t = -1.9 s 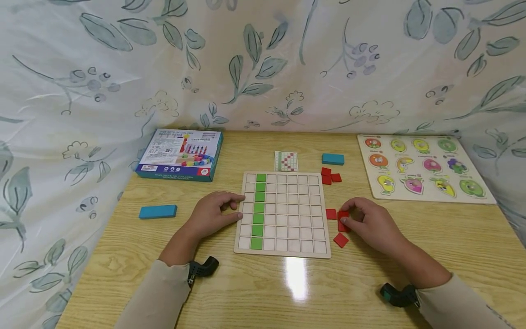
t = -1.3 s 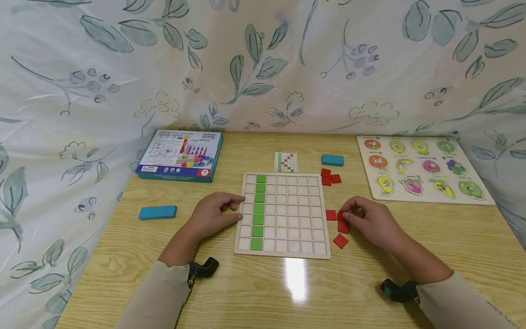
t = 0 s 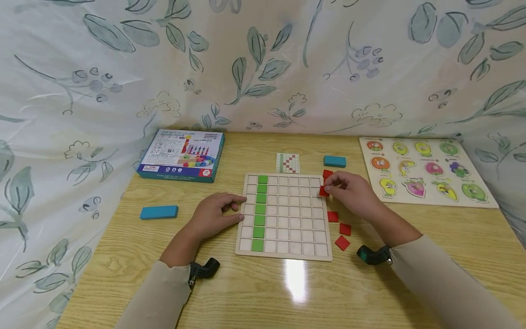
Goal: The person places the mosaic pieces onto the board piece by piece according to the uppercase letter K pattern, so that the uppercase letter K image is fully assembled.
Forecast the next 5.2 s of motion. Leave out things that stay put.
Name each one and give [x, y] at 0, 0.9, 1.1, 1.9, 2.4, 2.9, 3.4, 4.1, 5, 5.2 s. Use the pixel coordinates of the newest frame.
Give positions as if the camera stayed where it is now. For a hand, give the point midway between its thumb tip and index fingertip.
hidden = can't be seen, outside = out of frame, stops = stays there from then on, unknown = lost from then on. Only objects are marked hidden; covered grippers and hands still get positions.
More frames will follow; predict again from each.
red square mosaic tile: [324, 192] [306, 180] stops
right hand: [328, 187] [308, 177] [307, 177] [304, 182] [307, 182] [316, 187] [323, 201] [333, 215] stops

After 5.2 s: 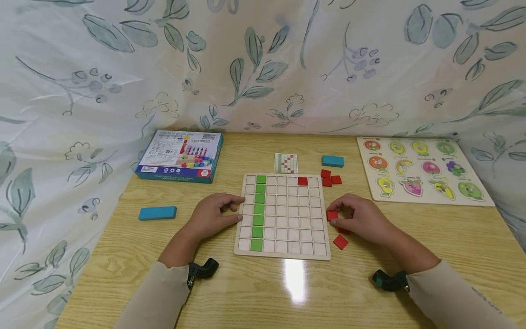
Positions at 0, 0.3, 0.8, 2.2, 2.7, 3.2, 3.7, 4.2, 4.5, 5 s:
red square mosaic tile: [332, 215] [331, 213] [322, 204] [293, 189] stops
right hand: [332, 216] [332, 214] [322, 207] [293, 191] [292, 192] [292, 193] [292, 192] [293, 191] [296, 193] [306, 201]

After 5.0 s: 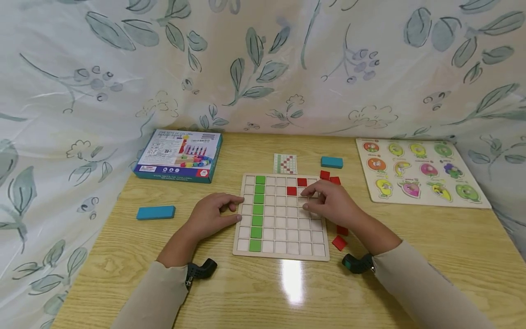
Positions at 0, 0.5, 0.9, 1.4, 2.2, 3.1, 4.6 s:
red square mosaic tile: [342, 230] [342, 230] [342, 230] [341, 229] [341, 228] [341, 226] [318, 214]
right hand: [305, 202] [314, 209] [326, 216] [337, 223] [339, 228] [341, 228] [317, 215]

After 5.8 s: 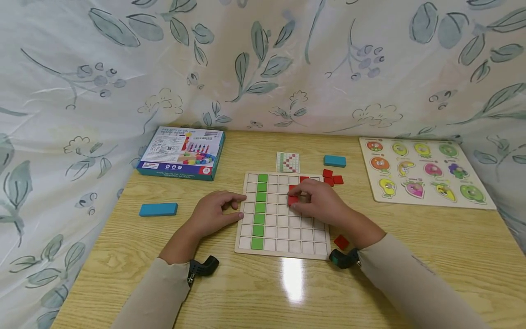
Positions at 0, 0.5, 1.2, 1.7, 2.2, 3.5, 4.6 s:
red square mosaic tile: [293, 200] [284, 198] stops
right hand: [291, 202] [283, 200] [282, 199] [282, 200] [282, 200] [288, 201] [324, 221]

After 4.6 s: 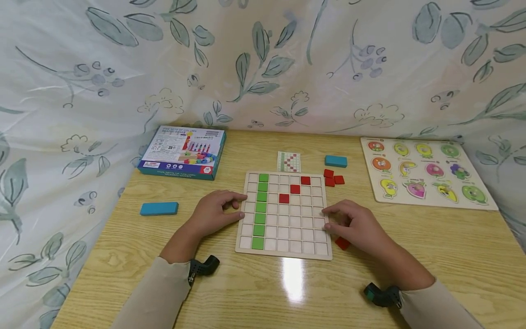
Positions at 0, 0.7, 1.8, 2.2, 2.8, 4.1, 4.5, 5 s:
red square mosaic tile: [342, 243] [342, 243] [345, 240] [346, 239] [340, 233] [291, 211] [283, 212] [277, 209]
right hand: [326, 221] [338, 237] [344, 242] [345, 242] [338, 234] [290, 214] [282, 215] [275, 211]

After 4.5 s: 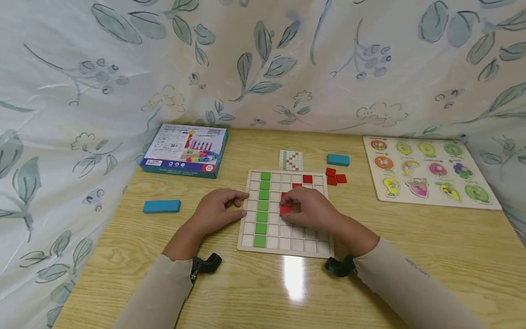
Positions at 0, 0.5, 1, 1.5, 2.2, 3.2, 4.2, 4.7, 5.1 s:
red square mosaic tile: [285, 210] [279, 207] stops
right hand: [284, 213] [277, 209] [272, 208] [272, 209] [273, 209] [304, 195] [338, 179] [342, 178] [342, 179]

